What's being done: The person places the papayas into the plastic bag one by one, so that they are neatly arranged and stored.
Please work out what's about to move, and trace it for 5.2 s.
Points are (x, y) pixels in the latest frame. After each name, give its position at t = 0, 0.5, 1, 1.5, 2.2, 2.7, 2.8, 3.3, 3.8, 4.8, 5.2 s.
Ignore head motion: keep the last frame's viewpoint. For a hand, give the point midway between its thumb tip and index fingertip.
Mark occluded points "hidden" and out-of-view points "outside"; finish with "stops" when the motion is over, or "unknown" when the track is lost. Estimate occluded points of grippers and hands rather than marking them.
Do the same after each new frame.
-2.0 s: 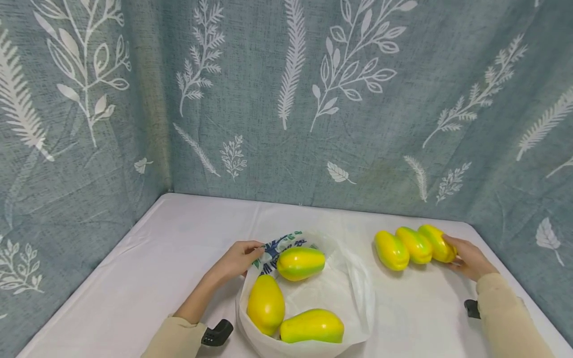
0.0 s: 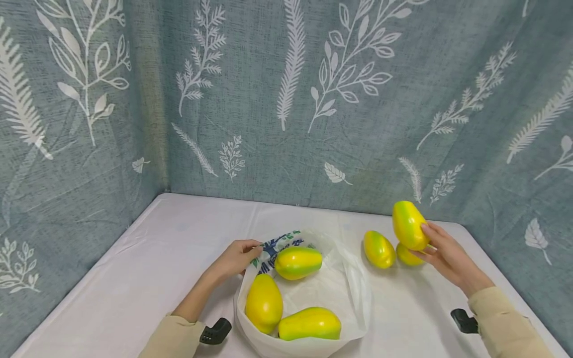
yellow-green papaya: (410, 225) (386, 231) (363, 247) (342, 269) (326, 268) (318, 272) (317, 274) (307, 278) (307, 280) (299, 289) (302, 289)
right hand: (404, 223) (381, 228) (361, 240) (340, 258) (321, 258) (313, 261) (312, 262) (306, 267) (306, 260) (301, 271) (309, 264)

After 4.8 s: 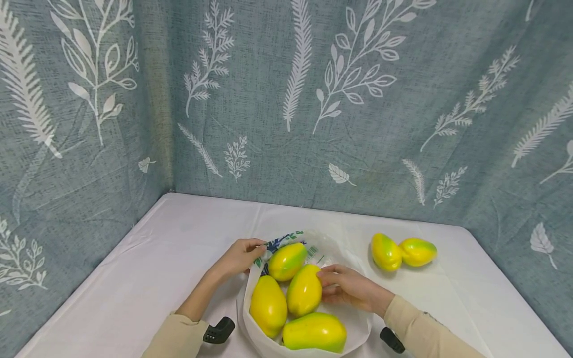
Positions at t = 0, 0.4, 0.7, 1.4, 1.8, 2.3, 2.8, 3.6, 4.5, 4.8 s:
yellow-green papaya: (417, 252) (417, 252) (417, 252) (417, 252) (417, 252) (417, 252) (414, 247) (417, 245) (421, 228) (409, 224)
right hand: (306, 271) (314, 264) (334, 241) (400, 221) (414, 228) (418, 245) (407, 242) (410, 238) (416, 222) (401, 217)

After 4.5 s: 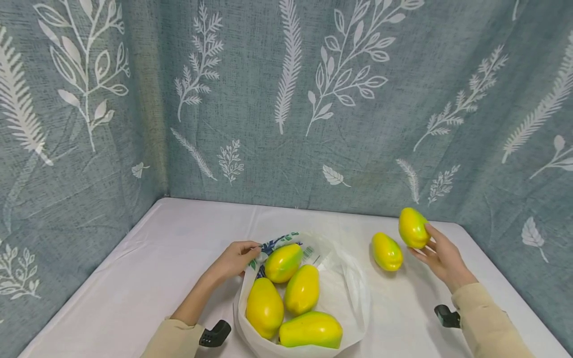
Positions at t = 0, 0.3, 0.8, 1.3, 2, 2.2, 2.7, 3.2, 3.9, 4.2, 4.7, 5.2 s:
yellow-green papaya: (414, 228) (400, 224) (369, 232) (343, 245) (326, 259) stops
right hand: (410, 222) (395, 218) (364, 223) (340, 234) (322, 244) (321, 244) (322, 245) (329, 247) (330, 252) (332, 251) (353, 232) (383, 224)

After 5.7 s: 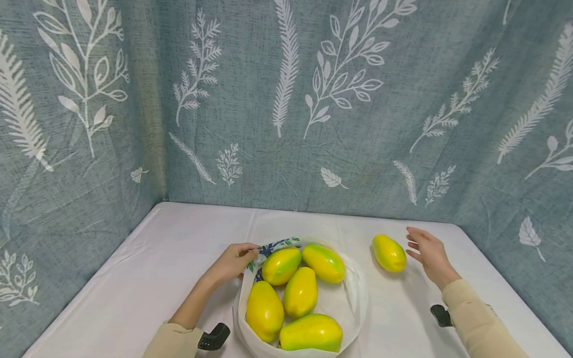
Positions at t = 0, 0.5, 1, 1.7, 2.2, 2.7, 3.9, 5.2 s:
yellow-green papaya: (389, 253) (389, 253) (386, 253) (387, 253) (379, 252) (364, 262) (341, 297) hidden
right hand: (394, 227) (388, 238) (378, 241) (379, 244) (372, 241) (358, 249) (334, 278) unknown

